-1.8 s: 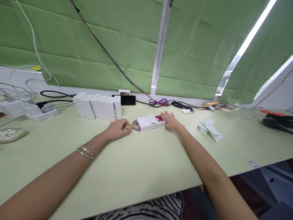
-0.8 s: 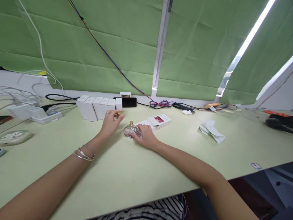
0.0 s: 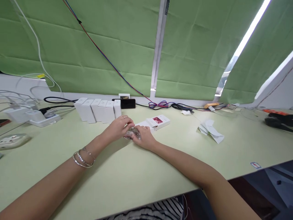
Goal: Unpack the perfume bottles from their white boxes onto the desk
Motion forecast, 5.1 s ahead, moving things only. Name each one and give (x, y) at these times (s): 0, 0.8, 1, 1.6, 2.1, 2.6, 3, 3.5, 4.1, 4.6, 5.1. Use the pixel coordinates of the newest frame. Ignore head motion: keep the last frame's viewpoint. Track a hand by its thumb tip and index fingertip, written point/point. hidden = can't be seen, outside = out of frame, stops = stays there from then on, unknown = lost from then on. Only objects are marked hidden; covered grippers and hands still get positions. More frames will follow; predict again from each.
pink glass perfume bottle: (131, 133) (132, 132) (132, 132) (139, 109) stops
gold perfume cap: hidden (124, 123) (124, 127) hidden hidden (137, 116) stops
white box with red picture: (159, 122) (159, 122) (159, 122) (159, 122) (159, 122) (159, 122) (157, 122) (163, 105) (153, 112) (167, 123) (174, 124)
white cardboard insert: (146, 125) (146, 125) (146, 125) (146, 125) (146, 125) (146, 125) (143, 128) (145, 130) (146, 132) (145, 129) (145, 134)
left hand: (133, 123)/(132, 127) (126, 123)/(126, 123) (125, 126)/(126, 127) (134, 122)/(135, 122) (139, 118)/(140, 116) (136, 118)/(138, 109) (143, 133)/(137, 119) (141, 135)/(142, 126) (140, 125)/(147, 120) (144, 136)/(141, 122) (141, 127)/(140, 131)
right hand: (132, 136)/(133, 131) (133, 136)/(133, 130) (133, 136)/(133, 130) (142, 112)/(142, 108) (141, 110)/(143, 108) (147, 109)/(146, 106) (161, 132)/(154, 118) (165, 100)/(160, 102) (151, 109)/(150, 108) (172, 126)/(170, 122) (154, 131)/(151, 125)

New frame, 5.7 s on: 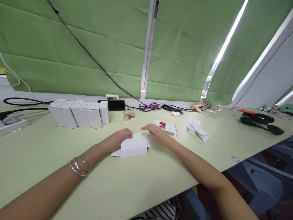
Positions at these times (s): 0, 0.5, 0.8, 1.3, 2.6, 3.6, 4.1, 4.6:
white box with red picture: (165, 126) (165, 126) (163, 126) (138, 137) (156, 119) (148, 116) stops
white cardboard insert: (133, 145) (135, 144) (138, 140) (130, 143) (152, 126) (143, 122) (147, 122) (147, 122)
left hand: (124, 141)/(131, 140) (132, 145)/(133, 140) (137, 149)/(134, 135) (127, 135)/(128, 127) (127, 133)/(128, 126) (120, 125)/(123, 119) (102, 115)/(98, 111) unknown
right hand: (148, 134)/(140, 131) (140, 143)/(135, 135) (162, 133)/(165, 120) (140, 145)/(138, 131) (168, 117)/(165, 113) (152, 119)/(151, 111) (152, 118)/(151, 112) (149, 120)/(147, 114)

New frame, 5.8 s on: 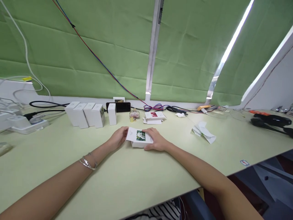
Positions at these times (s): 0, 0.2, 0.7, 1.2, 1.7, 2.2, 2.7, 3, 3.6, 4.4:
white box with green picture: (141, 137) (142, 136) (143, 134) (140, 136) (142, 138) (164, 120) (148, 126) (152, 128) (162, 133) (168, 127)
white cardboard insert: hidden hidden hidden hidden (129, 143) (131, 135) (124, 135) (124, 135) (138, 136) (135, 136)
left hand: (131, 129)/(132, 132) (132, 134)/(134, 132) (137, 136)/(138, 135) (137, 137)/(140, 132) (131, 139)/(134, 133) (121, 128)/(124, 126) (149, 140)/(143, 118) (143, 138)/(152, 127) (133, 136)/(143, 132) (127, 140)/(128, 139)
right hand: (143, 150)/(141, 131) (144, 149)/(142, 130) (145, 145)/(145, 128) (145, 147)/(141, 132) (149, 148)/(143, 133) (167, 128)/(163, 116) (153, 124)/(146, 123) (151, 124)/(147, 125) (164, 138)/(163, 134) (139, 144)/(140, 129)

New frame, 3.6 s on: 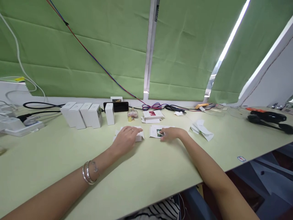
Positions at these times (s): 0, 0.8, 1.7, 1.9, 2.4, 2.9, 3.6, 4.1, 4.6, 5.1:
white box with green picture: (160, 132) (165, 126) (165, 126) (165, 126) (162, 125) (159, 118) (168, 129) (172, 126) stops
white cardboard insert: (135, 135) (132, 135) (141, 139) (143, 140) (152, 147) (151, 142) (163, 132) (167, 133) stops
green glass perfume bottle: hidden hidden (122, 130) (121, 130) (121, 130) (121, 130) (121, 130) (137, 139) (130, 133) (129, 132)
silver perfume cap: hidden (121, 134) (120, 121) (121, 121) (121, 121) (121, 121) (121, 121) (140, 129) (132, 123) (133, 127)
left hand: (131, 136)/(141, 131) (125, 140)/(126, 139) (124, 124)/(121, 124) (125, 125)/(122, 117) (145, 155)/(152, 147) (146, 150)/(146, 146) (126, 126)/(118, 118) (140, 139)/(140, 138) (133, 132)/(133, 129) (131, 127)/(130, 126)
right hand: (162, 137)/(161, 133) (137, 144)/(138, 128) (148, 146)/(148, 137) (149, 137)/(149, 134) (158, 133)/(157, 120) (165, 123)/(159, 119) (168, 135)/(165, 132) (135, 132)/(136, 128) (127, 123)/(127, 123) (128, 131)/(129, 125)

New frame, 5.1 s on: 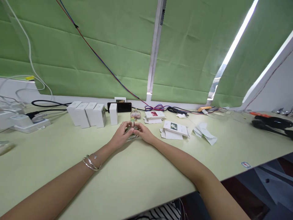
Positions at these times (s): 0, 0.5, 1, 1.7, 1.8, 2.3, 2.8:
green glass perfume bottle: (133, 133) (136, 128) (138, 125) stops
silver perfume cap: (137, 127) (137, 131) (137, 135) stops
left hand: (135, 127)/(134, 126) (134, 120)/(131, 124) (134, 124)/(131, 119) (137, 126)/(136, 121) (137, 126)/(136, 122) (139, 130)/(134, 117) (142, 140)/(136, 118)
right hand: (132, 131)/(132, 125) (135, 129)/(136, 125) (137, 121)/(139, 116) (140, 109)/(138, 112) (146, 86)/(143, 90) (142, 136)/(141, 134) (173, 139)/(170, 133)

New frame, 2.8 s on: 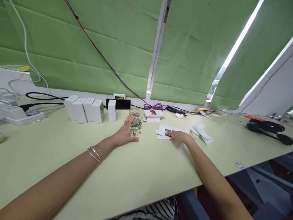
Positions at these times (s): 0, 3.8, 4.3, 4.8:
white box with green picture: (170, 131) (163, 124) stops
white box with yellow picture: (112, 111) (112, 111) (114, 115) (127, 143)

